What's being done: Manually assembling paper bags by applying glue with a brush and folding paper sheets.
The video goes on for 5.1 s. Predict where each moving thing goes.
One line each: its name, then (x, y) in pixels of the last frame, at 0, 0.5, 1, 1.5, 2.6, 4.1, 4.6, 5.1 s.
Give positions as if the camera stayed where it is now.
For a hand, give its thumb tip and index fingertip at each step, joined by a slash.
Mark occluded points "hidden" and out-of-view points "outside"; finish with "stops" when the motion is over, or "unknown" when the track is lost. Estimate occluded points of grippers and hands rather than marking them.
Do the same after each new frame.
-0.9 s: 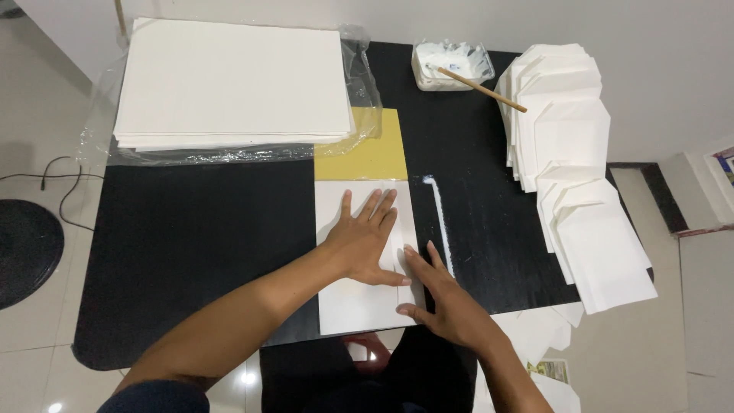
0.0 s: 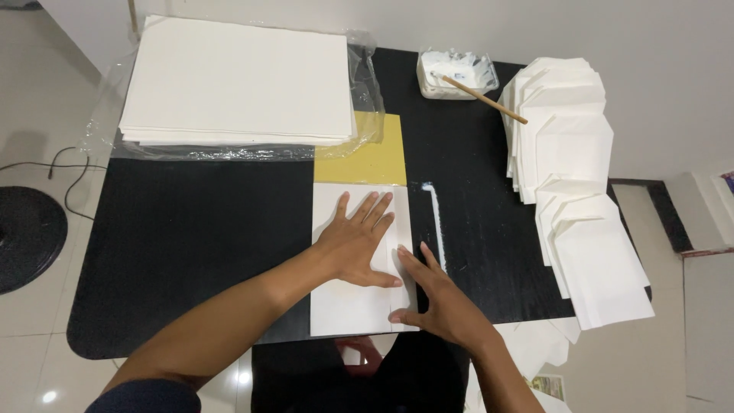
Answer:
white paper sheet folded into a bag: (362, 259) (363, 258) (363, 262) (363, 263) (363, 264) (368, 259) (368, 278) (362, 279)
left hand: (395, 285)/(390, 217) (394, 285)/(390, 215) (401, 382)/(399, 310) (406, 393)/(405, 322) (402, 334)/(384, 279) (372, 331)/(355, 284) (326, 327)/(354, 289) (336, 299)/(340, 278)
right hand: (391, 326)/(398, 254) (393, 333)/(395, 263) (403, 255)/(393, 228) (406, 234)/(405, 209) (412, 290)/(411, 248) (403, 327)/(387, 275) (411, 332)/(391, 281) (383, 330)/(384, 288)

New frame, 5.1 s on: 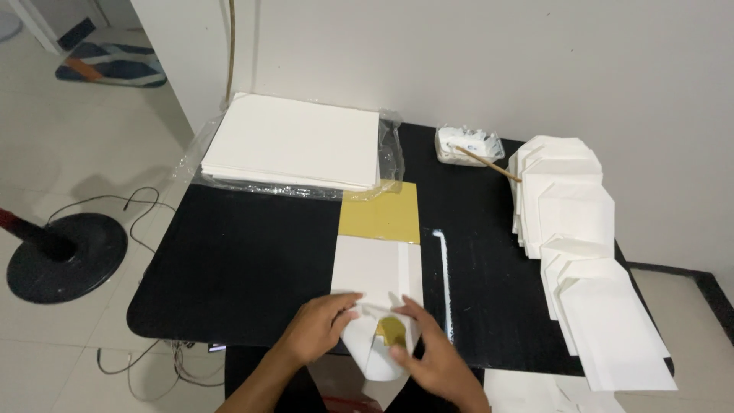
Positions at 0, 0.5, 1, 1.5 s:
left hand: (352, 314)/(358, 299) (356, 303)/(358, 294) (362, 311)/(373, 289) (361, 320)/(372, 283)
right hand: (390, 346)/(396, 314) (406, 329)/(408, 296) (400, 330)/(401, 294) (396, 321)/(386, 289)

